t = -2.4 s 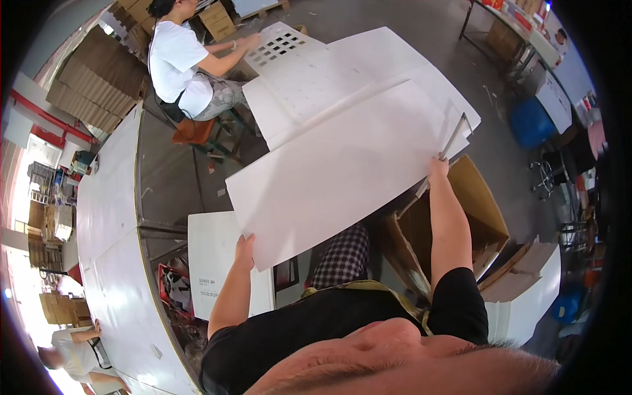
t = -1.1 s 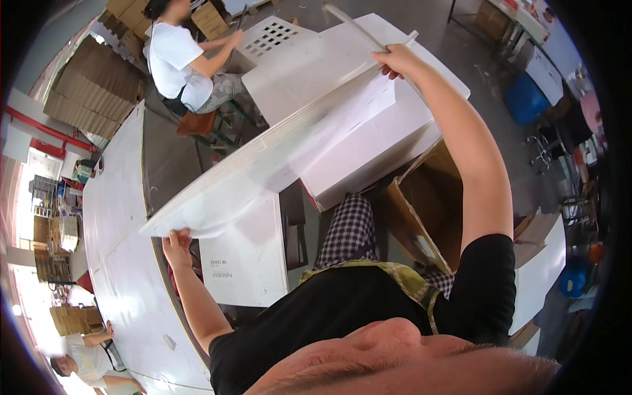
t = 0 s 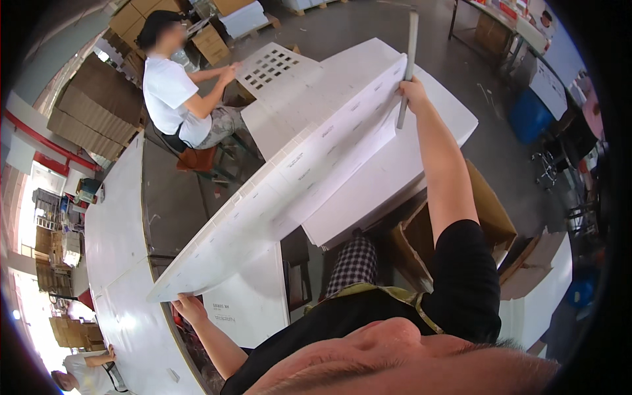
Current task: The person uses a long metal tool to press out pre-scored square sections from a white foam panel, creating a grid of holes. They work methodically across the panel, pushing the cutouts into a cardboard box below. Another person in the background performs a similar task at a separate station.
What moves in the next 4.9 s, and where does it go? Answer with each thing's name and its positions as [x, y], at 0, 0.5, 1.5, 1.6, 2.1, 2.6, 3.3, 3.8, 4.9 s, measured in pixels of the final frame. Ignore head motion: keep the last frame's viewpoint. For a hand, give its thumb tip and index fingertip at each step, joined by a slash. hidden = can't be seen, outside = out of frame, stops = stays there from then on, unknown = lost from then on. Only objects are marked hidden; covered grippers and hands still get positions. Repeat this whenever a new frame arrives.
white pre-scored panel: [291, 178] [315, 215] [380, 264] [374, 261] [368, 257] [388, 256] [385, 261] stops
long metal hammer-like tool: [409, 67] [460, 104] [512, 197] [500, 197] [480, 202] [481, 203] [469, 252] [466, 260] [457, 279]
left hand: [178, 294]/[170, 286] [171, 288]/[169, 279] [226, 232]/[226, 230] [231, 229]/[230, 228] [250, 226]/[235, 214] [437, 210]/[432, 205] [438, 205]/[430, 207] [439, 207]/[431, 208] [445, 217]/[440, 206]
right hand: [400, 87]/[397, 75] [443, 125]/[442, 113] [502, 225]/[503, 220] [493, 222]/[493, 215] [477, 224]/[475, 219] [478, 224]/[477, 217] [463, 282]/[457, 286] [457, 294]/[455, 296] [449, 311]/[449, 315]

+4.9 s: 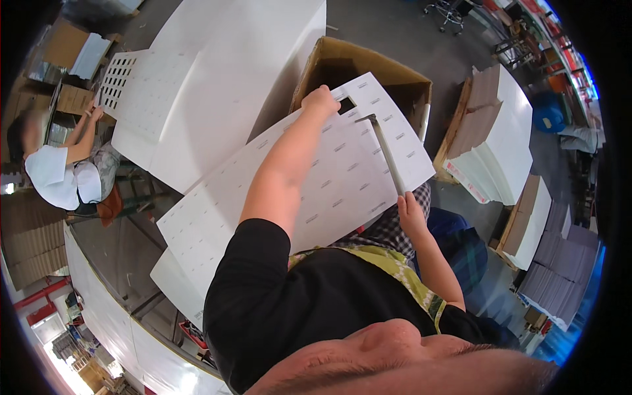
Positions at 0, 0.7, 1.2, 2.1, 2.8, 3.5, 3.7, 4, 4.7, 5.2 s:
long metal hammer-like tool: [388, 160] [382, 164] [397, 179] [428, 175] [439, 177] [442, 186] [424, 167] [433, 155] [445, 152] [422, 137]
left hand: [336, 104]/[325, 97] [337, 104]/[327, 100] [336, 104]/[325, 99] [362, 125]/[355, 101] [361, 134]/[354, 102] stops
right hand: [400, 198]/[403, 201] [399, 199]/[401, 200] [405, 219]/[406, 220] [423, 214]/[421, 219] [429, 211]/[428, 211] [423, 213]/[423, 214] [420, 210]/[420, 213] [424, 194]/[422, 199] [426, 188]/[425, 191] [414, 174]/[415, 175]

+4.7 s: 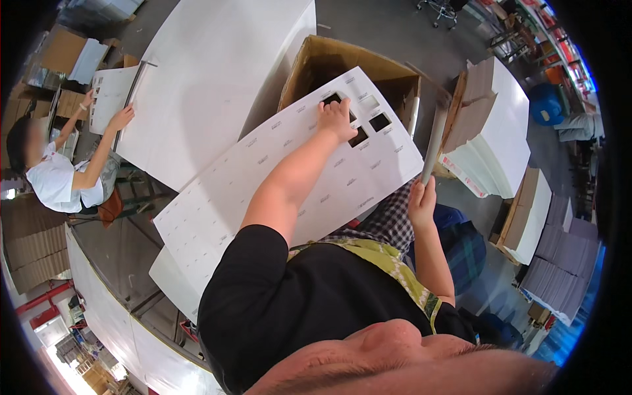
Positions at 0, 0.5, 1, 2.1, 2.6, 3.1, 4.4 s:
white pre-scored panel: [294, 178] [293, 178] [294, 178] [294, 174] [294, 173] [295, 168] [300, 139]
long metal hammer-like tool: [434, 143] [410, 129] [386, 123] [392, 114] [388, 113] [443, 146] [436, 136]
left hand: [352, 129]/[345, 100] [354, 130]/[346, 99] [356, 131]/[348, 100] [354, 131]/[346, 100] [355, 131]/[347, 100] [354, 131]/[347, 99] [350, 99]/[340, 71]
right hand: [416, 180]/[415, 183] [404, 167]/[405, 168] [395, 159]/[398, 162] [401, 147]/[404, 153] [403, 146]/[407, 152] [427, 165]/[432, 170] [435, 158]/[433, 165]

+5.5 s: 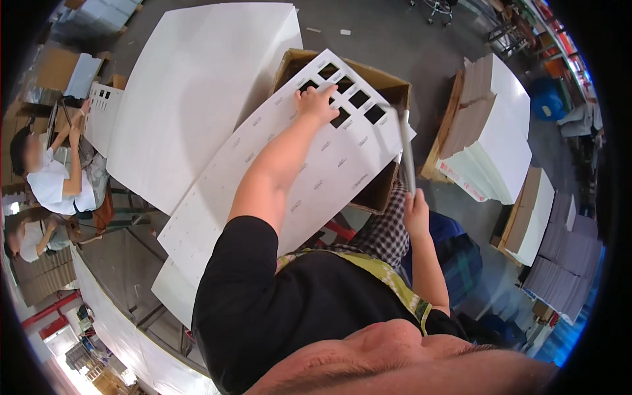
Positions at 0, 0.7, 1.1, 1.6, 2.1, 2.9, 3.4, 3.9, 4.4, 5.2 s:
white pre-scored panel: [286, 163] [286, 164] [285, 162] [283, 164] [281, 166] [283, 166] [284, 164] [284, 163] [291, 145] [285, 156]
long metal hammer-like tool: [408, 156] [381, 176] [414, 190] [396, 188] [412, 197] [440, 176] [404, 175] [437, 126] [435, 91] [404, 171]
left hand: [335, 111]/[334, 87] [336, 111]/[334, 87] [340, 111]/[332, 81] [350, 130]/[349, 107] [346, 127]/[352, 110] [347, 126]/[353, 112] [348, 126]/[355, 112] [348, 124]/[355, 109] [352, 102]/[356, 85] [223, 141]/[219, 144]
right hand: [408, 193]/[410, 198] [393, 210]/[398, 214] [411, 224]/[413, 229] [400, 226]/[405, 229] [401, 228]/[405, 231] [421, 210]/[424, 212] [408, 208]/[413, 211] [415, 139]/[422, 145] [413, 101]/[422, 103] [412, 204]/[412, 211]

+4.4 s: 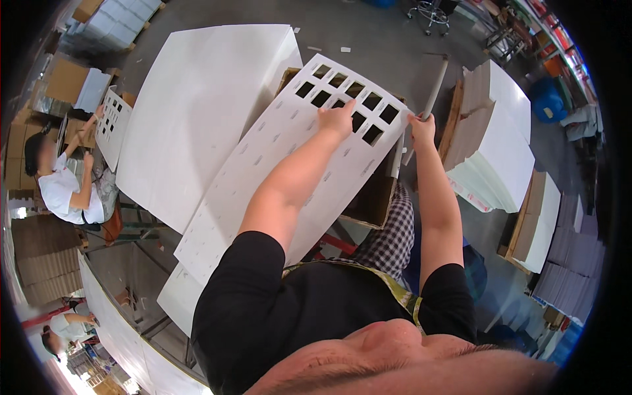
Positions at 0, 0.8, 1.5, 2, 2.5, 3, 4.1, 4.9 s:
white pre-scored panel: [290, 164] [286, 174] [288, 178] [288, 181] [288, 182] [289, 183] [285, 179] [288, 167]
long metal hammer-like tool: [430, 104] [400, 185] [392, 188] [402, 181] [399, 186] [379, 159] [399, 161] [396, 175]
left hand: [348, 119]/[351, 103] [226, 160]/[223, 163] [233, 153]/[229, 158] [234, 153]/[229, 158] [235, 153]/[231, 160] [235, 152]/[231, 159] [332, 148]/[333, 135] [335, 131]/[331, 123]
right hand: [409, 115]/[418, 116] [408, 218]/[409, 225] [393, 229]/[394, 232] [394, 225]/[396, 227] [384, 216]/[387, 217] [372, 201]/[377, 205] [391, 202]/[389, 209] [404, 211]/[410, 216]

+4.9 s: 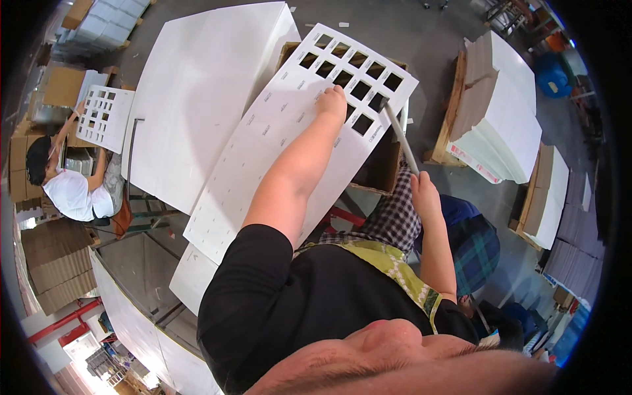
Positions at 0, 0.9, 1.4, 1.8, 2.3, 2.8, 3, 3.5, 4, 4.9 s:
white pre-scored panel: [292, 140] [293, 141] [295, 142] [294, 143] [292, 142] [291, 143] [292, 143] [292, 141] [293, 147] [283, 168]
long metal hammer-like tool: [402, 140] [424, 137] [417, 142] [423, 140] [424, 135] [429, 123] [414, 108] [407, 109] [403, 106] [414, 105]
left hand: [337, 101]/[332, 93] [345, 109]/[348, 101] [350, 132]/[357, 134] [365, 120]/[369, 116] [390, 129]/[379, 113] [390, 128]/[379, 106] [391, 127]/[383, 105] [379, 116]/[381, 97] [368, 117]/[370, 91] [205, 235]/[193, 236]
right hand: [413, 177]/[419, 182] [418, 179]/[414, 184] [412, 182]/[408, 189] [415, 180]/[412, 186] [417, 178]/[413, 184] [413, 153]/[414, 158] [400, 124]/[404, 122] [390, 115]/[396, 109] [388, 117]/[392, 110] [397, 114]/[405, 107]

